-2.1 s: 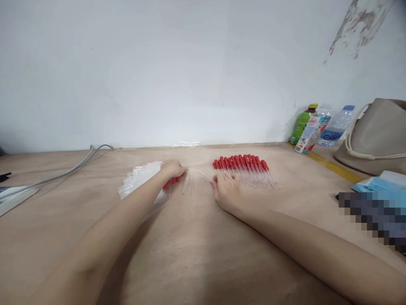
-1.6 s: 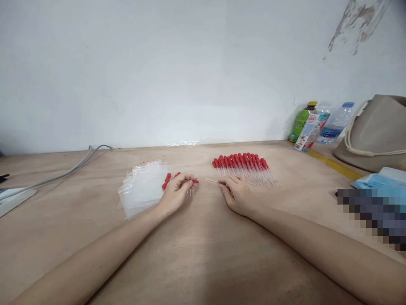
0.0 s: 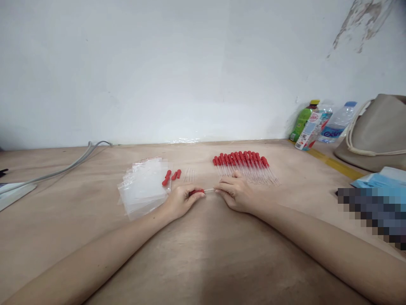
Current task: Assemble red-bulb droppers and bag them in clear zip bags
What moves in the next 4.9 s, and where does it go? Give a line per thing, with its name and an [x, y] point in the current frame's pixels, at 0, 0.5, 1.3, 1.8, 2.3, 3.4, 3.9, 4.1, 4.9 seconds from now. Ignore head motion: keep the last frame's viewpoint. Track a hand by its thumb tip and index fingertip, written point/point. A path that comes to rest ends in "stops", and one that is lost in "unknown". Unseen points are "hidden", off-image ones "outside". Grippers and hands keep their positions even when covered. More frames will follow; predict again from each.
red rubber bulb: [199, 191] [199, 195] [220, 161] hidden hidden hidden hidden hidden hidden
clear glass dropper tube: [212, 191] [213, 194] [224, 173] hidden hidden hidden hidden hidden hidden
red rubber bulb: [165, 183] [165, 183] [165, 183] [165, 183] hidden [197, 189] [197, 183] [198, 184] [201, 194]
clear glass dropper tube: hidden hidden hidden hidden [194, 180] [212, 188] [214, 183] [213, 185] [214, 193]
left hand: [204, 193]/[205, 194] [205, 197]/[206, 197] [202, 194]/[204, 177] [203, 193]/[203, 185] [172, 184]/[167, 177] [201, 190]/[198, 184] [198, 186]/[201, 183] [199, 187]/[202, 183] [204, 195]/[207, 196]
right hand: [219, 189]/[216, 192] [215, 192]/[216, 198] [227, 161]/[229, 169] [220, 163]/[225, 168] [194, 177]/[199, 180] [219, 192]/[214, 190] [221, 187]/[217, 186] [219, 189]/[215, 187] [219, 193]/[214, 194]

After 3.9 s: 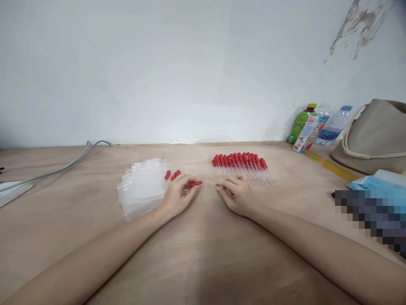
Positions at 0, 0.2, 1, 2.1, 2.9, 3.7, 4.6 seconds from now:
red rubber bulb: [196, 183] [198, 184] [200, 194] [214, 163] [209, 162] stops
clear glass dropper tube: [213, 184] [212, 186] [213, 193] [219, 174] hidden hidden hidden
red rubber bulb: [178, 173] [178, 173] [178, 173] [178, 173] [183, 174] [176, 170] [198, 187]
clear glass dropper tube: hidden hidden hidden hidden hidden [203, 177] [212, 189]
red rubber bulb: [173, 176] [173, 176] [173, 176] [173, 176] hidden [183, 177] hidden
clear zip bag: hidden hidden hidden [139, 195] [131, 195] [110, 198] [110, 198]
left hand: [197, 186]/[200, 184] [199, 188]/[201, 184] [203, 196]/[206, 196] [200, 195]/[200, 191] [190, 176]/[189, 178] [175, 173]/[176, 174] [202, 189]/[202, 192]
right hand: [220, 188]/[216, 186] [218, 190]/[214, 188] [218, 193]/[213, 194] [217, 166]/[222, 173] [197, 170]/[202, 174] [210, 179]/[210, 182] [219, 193]/[217, 195]

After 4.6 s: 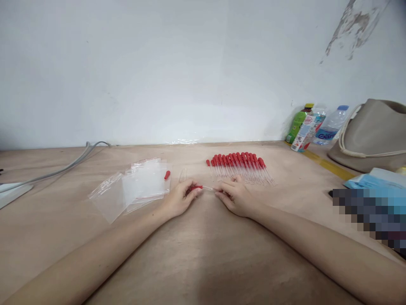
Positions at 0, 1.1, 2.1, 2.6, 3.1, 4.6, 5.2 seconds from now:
red rubber bulb: [197, 187] [199, 197] [216, 156] hidden hidden hidden hidden
clear glass dropper tube: [211, 189] [212, 196] [223, 167] hidden hidden hidden hidden
red rubber bulb: hidden [179, 186] [179, 186] [179, 186] [179, 186] [195, 186] [197, 188]
clear glass dropper tube: hidden hidden hidden hidden [185, 179] [210, 186] [210, 189]
left hand: [202, 189]/[201, 192] [204, 200]/[206, 197] [205, 200]/[204, 201] [206, 205]/[194, 211] [175, 172]/[172, 176] [198, 189]/[200, 190] [200, 191]/[201, 189]
right hand: [218, 193]/[216, 194] [214, 196]/[217, 202] [222, 164]/[225, 172] [211, 165]/[214, 167] [184, 176]/[191, 175] [217, 188]/[211, 186] [215, 193]/[210, 192]

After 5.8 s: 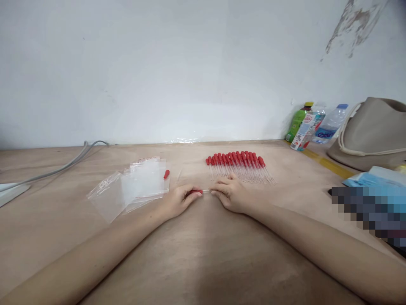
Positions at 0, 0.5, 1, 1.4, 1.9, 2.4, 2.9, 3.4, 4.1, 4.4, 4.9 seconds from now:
red rubber bulb: [197, 191] [196, 192] [196, 193] [196, 191] [210, 160] hidden hidden hidden hidden hidden hidden
clear glass dropper tube: [210, 191] [210, 191] [210, 193] [210, 192] [213, 172] hidden hidden hidden hidden hidden hidden
red rubber bulb: [167, 175] [167, 175] [167, 175] [167, 175] [167, 175] [167, 175] [169, 173] [188, 177] [196, 183] [196, 184] [197, 190]
clear glass dropper tube: [180, 175] [180, 175] [180, 175] [180, 175] [180, 175] [182, 175] [184, 174] [206, 174] [210, 183] [209, 186] [210, 189]
left hand: [200, 193]/[203, 194] [201, 194]/[202, 193] [202, 195]/[203, 194] [201, 194]/[202, 190] [200, 194]/[201, 193] [190, 178]/[191, 179] [172, 175]/[172, 173] [190, 179]/[190, 179] [197, 185]/[199, 178] [200, 188]/[201, 187] [201, 192]/[203, 194]
right hand: [213, 190]/[210, 192] [216, 191]/[213, 193] [212, 192]/[214, 197] [212, 194]/[214, 200] [215, 164]/[217, 170] [192, 172]/[193, 171] [184, 178]/[185, 170] [212, 181]/[207, 177] [216, 186]/[212, 185] [214, 189]/[209, 188] [216, 188]/[213, 192]

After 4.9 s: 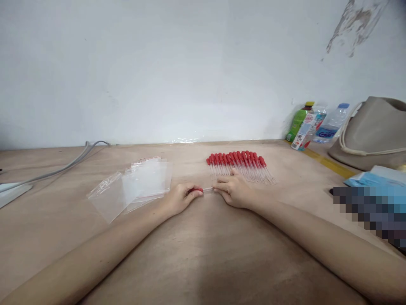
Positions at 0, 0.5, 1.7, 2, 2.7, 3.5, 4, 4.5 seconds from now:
red rubber bulb: [198, 190] [197, 192] [226, 158] hidden hidden hidden hidden hidden
clear glass dropper tube: [211, 189] [210, 191] [228, 171] hidden hidden hidden hidden hidden
clear zip bag: [108, 197] [108, 197] [108, 197] [108, 197] [155, 196] [206, 195] [201, 197] [203, 198]
left hand: [202, 192]/[204, 194] [202, 194]/[203, 194] [200, 192]/[203, 183] [189, 193]/[194, 189] unknown
right hand: [216, 188]/[214, 192] [212, 190]/[215, 198] [227, 165]/[230, 170] [220, 187]/[219, 188] [223, 188]/[221, 189] [229, 185]/[229, 189] [226, 224]/[210, 205] [232, 210]/[224, 210]

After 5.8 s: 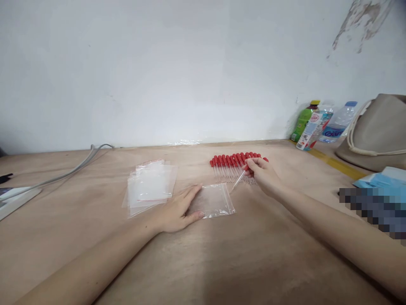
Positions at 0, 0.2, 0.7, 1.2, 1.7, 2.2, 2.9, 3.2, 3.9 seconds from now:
red-bulb glass dropper: [241, 177] [240, 181] [219, 199] [216, 201] [207, 202] [209, 200] [212, 204] stops
left hand: [203, 214]/[203, 187] [203, 213]/[204, 187] [202, 213]/[205, 188] [203, 214]/[206, 190] [203, 214]/[207, 190] [198, 207]/[201, 201] [197, 205]/[196, 209] [196, 207]/[205, 205] unknown
right hand: [247, 158]/[246, 163] [247, 167]/[247, 171] [231, 198]/[231, 195] [228, 201]/[228, 201] [223, 193]/[225, 200] [222, 198]/[227, 201] [227, 172]/[235, 180] [223, 155]/[223, 156] [252, 154]/[255, 156]

